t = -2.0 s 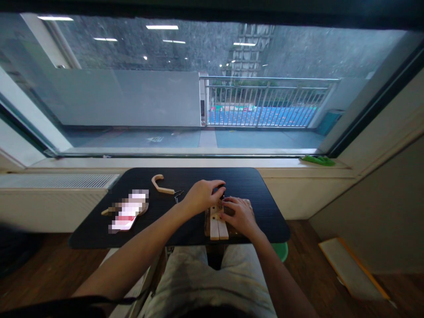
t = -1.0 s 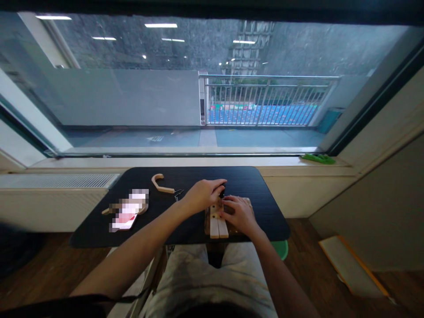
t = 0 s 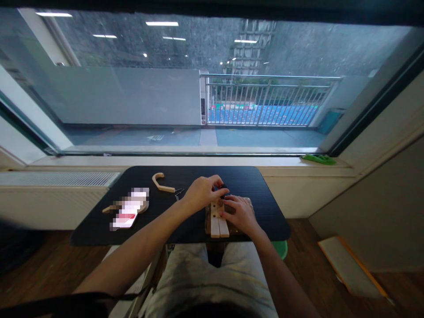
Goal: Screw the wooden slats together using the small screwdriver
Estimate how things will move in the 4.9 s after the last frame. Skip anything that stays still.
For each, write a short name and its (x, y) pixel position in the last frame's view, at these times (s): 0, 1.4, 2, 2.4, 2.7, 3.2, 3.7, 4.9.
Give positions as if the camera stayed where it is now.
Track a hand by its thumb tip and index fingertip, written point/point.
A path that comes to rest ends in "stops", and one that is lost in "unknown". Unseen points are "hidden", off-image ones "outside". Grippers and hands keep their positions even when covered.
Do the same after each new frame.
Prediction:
small black screwdriver: (222, 191) (222, 191) (222, 191) (222, 190) (221, 191) (221, 192) (221, 192) (212, 192)
left hand: (227, 191)/(222, 188) (224, 188)/(226, 186) (223, 189)/(227, 184) (226, 189)/(226, 185) (226, 189)/(222, 183) (226, 188)/(222, 185) (225, 188)/(223, 185) (215, 188)/(216, 183)
right hand: (220, 211)/(220, 202) (221, 211)/(220, 202) (220, 211)/(220, 202) (220, 211)/(220, 202) (220, 211)/(220, 202) (220, 211)/(220, 202) (220, 211)/(219, 202) (210, 214)/(209, 204)

